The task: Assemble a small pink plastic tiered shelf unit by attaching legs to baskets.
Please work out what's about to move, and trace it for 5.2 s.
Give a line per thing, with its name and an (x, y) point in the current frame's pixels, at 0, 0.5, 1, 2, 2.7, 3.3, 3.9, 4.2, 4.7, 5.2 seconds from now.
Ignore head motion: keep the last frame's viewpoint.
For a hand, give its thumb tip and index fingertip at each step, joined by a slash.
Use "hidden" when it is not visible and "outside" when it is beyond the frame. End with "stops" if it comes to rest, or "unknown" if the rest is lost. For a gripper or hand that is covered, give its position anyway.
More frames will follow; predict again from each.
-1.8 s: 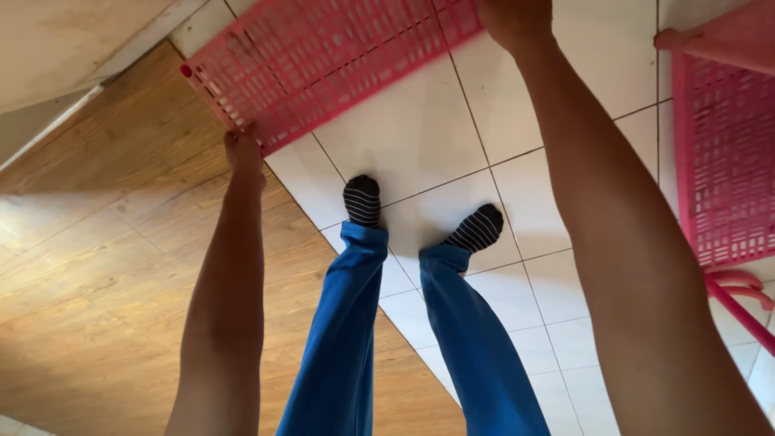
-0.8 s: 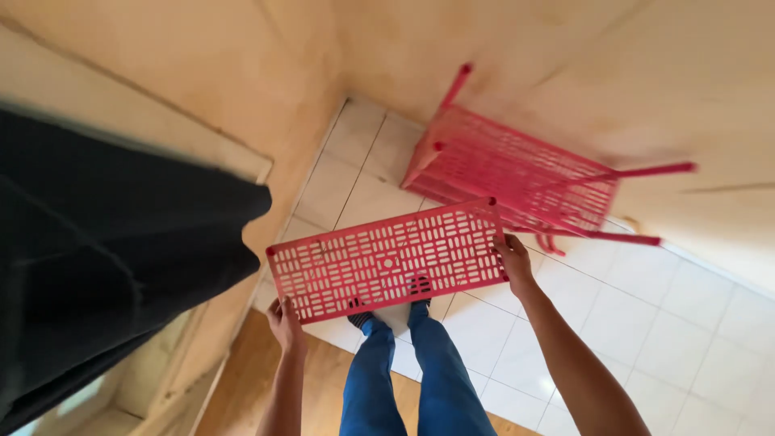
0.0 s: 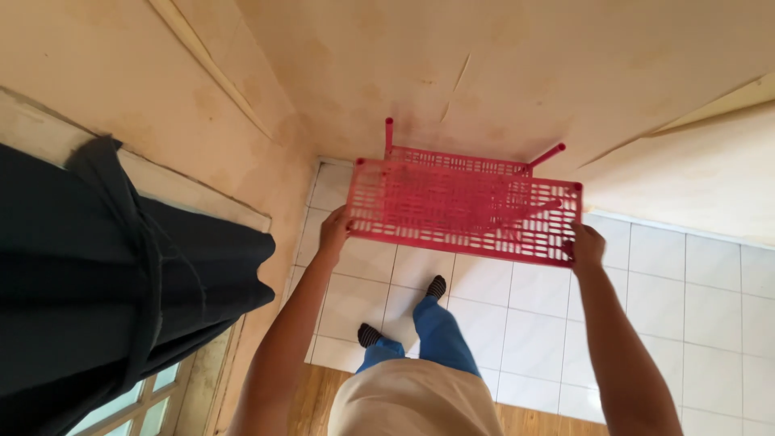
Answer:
pink perforated shelf panel: (463, 212) (488, 169) (486, 162) (483, 165) (476, 165) (471, 160) (588, 85) (632, 64) (656, 70) (669, 70)
left hand: (346, 213)/(349, 207) (377, 167)/(384, 164) (379, 160)/(385, 159) (377, 162)/(383, 161) (373, 160)/(381, 160) (448, 125)/(447, 117) (644, 84)/(651, 77) (669, 70)/(673, 65) (672, 75)/(670, 78) (683, 69)/(680, 74)
right hand: (573, 224)/(570, 225) (593, 183)/(588, 186) (584, 175)/(579, 176) (578, 178)/(576, 178) (571, 182)/(571, 176) (563, 191)/(568, 186) (640, 129)/(639, 125) (658, 113)/(654, 112) (668, 104)/(663, 110) (670, 102)/(666, 107)

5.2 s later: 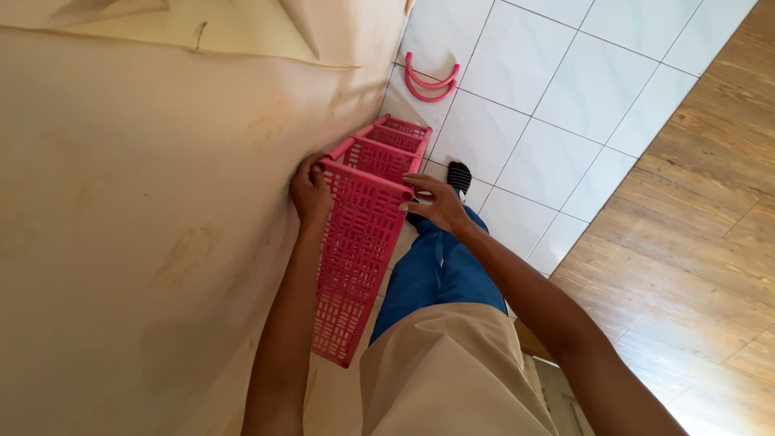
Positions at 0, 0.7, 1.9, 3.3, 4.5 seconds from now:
left hand: (315, 166)/(322, 154) (316, 165)/(320, 153) (318, 166)/(322, 154) (325, 169)/(327, 163) (395, 157)/(400, 169)
right hand: (402, 206)/(403, 178) (404, 202)/(405, 178) (354, 163)/(331, 149) (324, 160)/(330, 153) (401, 163)/(402, 174)

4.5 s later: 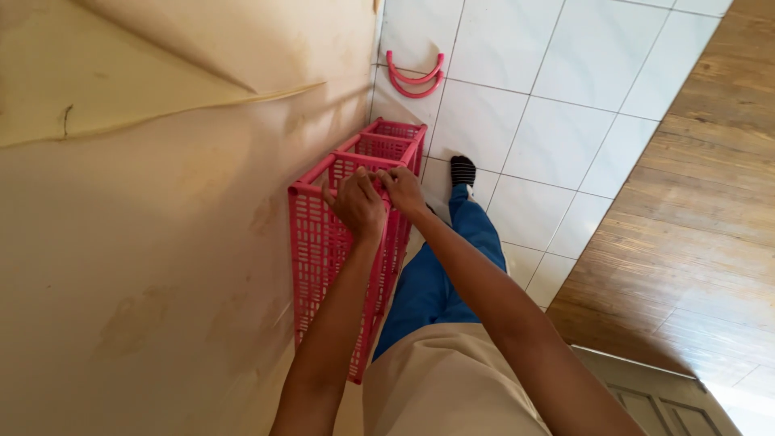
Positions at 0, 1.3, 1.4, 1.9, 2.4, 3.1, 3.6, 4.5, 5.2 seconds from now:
pink perforated shelf panel: (335, 276) (336, 277) (337, 278) (336, 278) (338, 272) (342, 274) (350, 269) (340, 272) (320, 298)
left hand: (362, 170)/(373, 180) (364, 170)/(372, 187) (362, 168)/(370, 185) (359, 162)/(374, 179) (364, 160)/(371, 171) (302, 166)/(311, 165) (307, 152)/(314, 153) (334, 354)/(329, 350) (360, 288)/(361, 284)
right hand: (380, 171)/(385, 180) (384, 173)/(389, 185) (384, 171)/(389, 183) (389, 170)/(382, 177) (393, 167)/(383, 178) (371, 153)/(367, 140) (352, 170)/(350, 172) (327, 260)/(315, 251) (322, 376)/(320, 363)

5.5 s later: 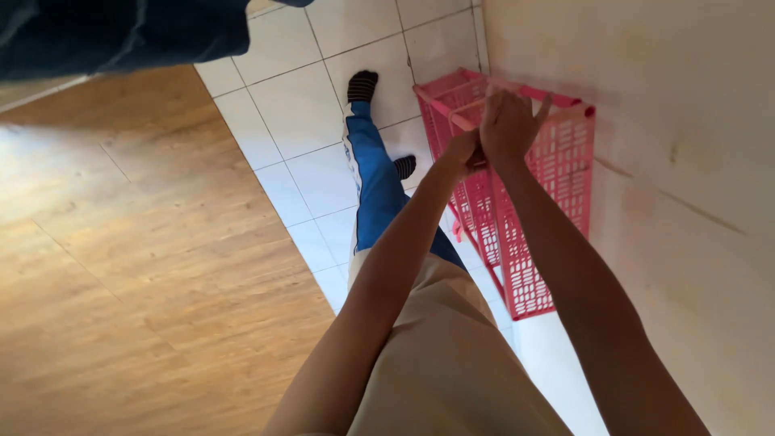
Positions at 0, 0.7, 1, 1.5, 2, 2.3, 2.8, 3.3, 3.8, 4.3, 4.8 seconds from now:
pink perforated shelf panel: (539, 220) (534, 225) (538, 223) (533, 227) (535, 215) (530, 220) (531, 213) (524, 224) (531, 231) (520, 221) (453, 210)
left hand: (480, 127)/(488, 137) (478, 138)/(487, 145) (478, 143)/(488, 148) (465, 147)/(474, 153) (480, 102)/(479, 105) (525, 108)/(521, 130) (543, 121)/(545, 138) (536, 123)/(529, 144) (529, 121)/(507, 147) (529, 109)/(506, 121) (424, 120)/(409, 127)
right hand: (495, 92)/(494, 100) (499, 95)/(498, 123) (498, 99)/(499, 129) (485, 99)/(484, 134) (590, 100)/(569, 107) (599, 78)/(565, 96) (600, 86)/(566, 105) (592, 90)/(560, 108) (599, 82)/(564, 102) (592, 126)/(570, 129) (475, 271)/(473, 277)

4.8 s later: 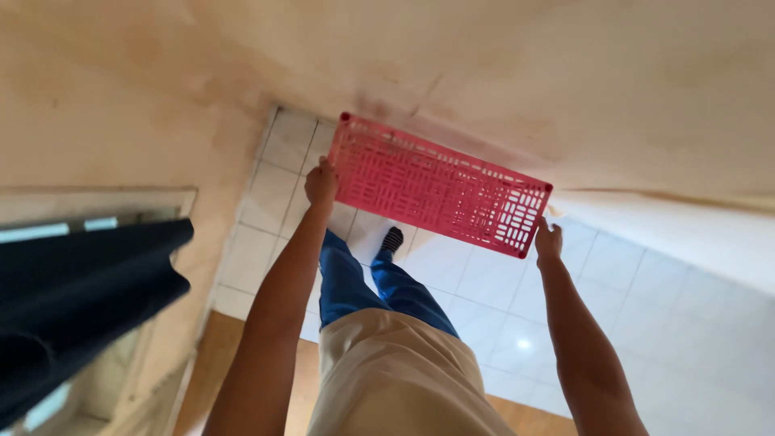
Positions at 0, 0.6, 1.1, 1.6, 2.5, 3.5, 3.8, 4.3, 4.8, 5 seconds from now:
pink perforated shelf panel: (436, 188) (454, 225) (452, 225) (424, 155) stops
curved pink plastic handle: hidden hidden hidden hidden (561, 241) (484, 190) (492, 200) (591, 252) (619, 236) (601, 218)
left hand: (328, 155)/(333, 171) (343, 171)/(353, 186) (353, 179)/(348, 197) (452, 219)/(440, 198) (567, 291)/(557, 276) (458, 195)/(451, 198) (461, 206)/(453, 209) (529, 236)/(524, 240) (547, 185)/(545, 193) (523, 158)/(515, 166)
right hand: (541, 214)/(551, 220) (518, 259)/(508, 258) (515, 265)/(511, 263) (528, 315)/(519, 309) (560, 359)/(549, 350) (470, 199)/(481, 194) (476, 211)/(478, 207) (565, 249)/(557, 246) (616, 233)/(590, 229) (591, 216)/(569, 214)

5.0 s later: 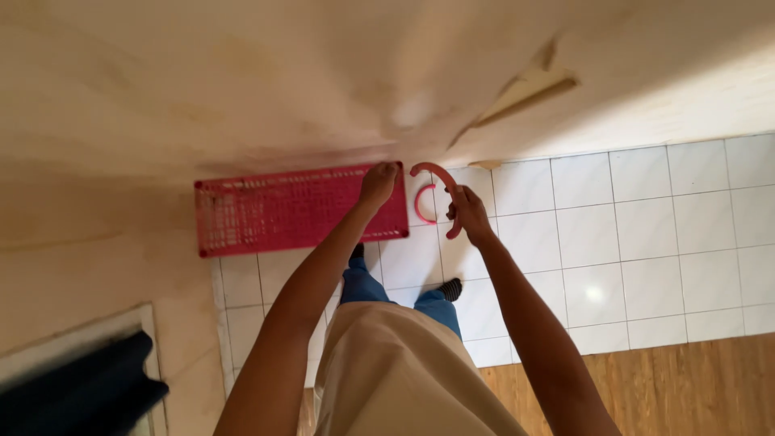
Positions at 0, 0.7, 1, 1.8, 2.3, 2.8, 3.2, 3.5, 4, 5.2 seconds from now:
pink perforated shelf panel: (303, 208) (294, 209) (291, 204) (287, 199) stops
curved pink plastic handle: (452, 185) (400, 179) (391, 172) (387, 170) (387, 169) (388, 168) (385, 166) (380, 167) (380, 177) (406, 195)
left hand: (396, 165)/(398, 174) (384, 164)/(391, 164) (389, 168)/(396, 168) (388, 170)/(393, 171) (385, 165)/(384, 146) (389, 180)/(391, 152) (388, 180)/(391, 151) (389, 179)/(391, 150) (392, 179)/(393, 149) (395, 174)/(394, 151)
right hand: (457, 186)/(446, 192) (415, 190)/(414, 193) (409, 190)/(408, 193) (405, 192)/(405, 194) (401, 187)/(397, 193) (391, 195)/(393, 209) (396, 190)/(395, 210) (421, 192)/(402, 214) (415, 194)/(405, 218) (401, 162)/(404, 165)

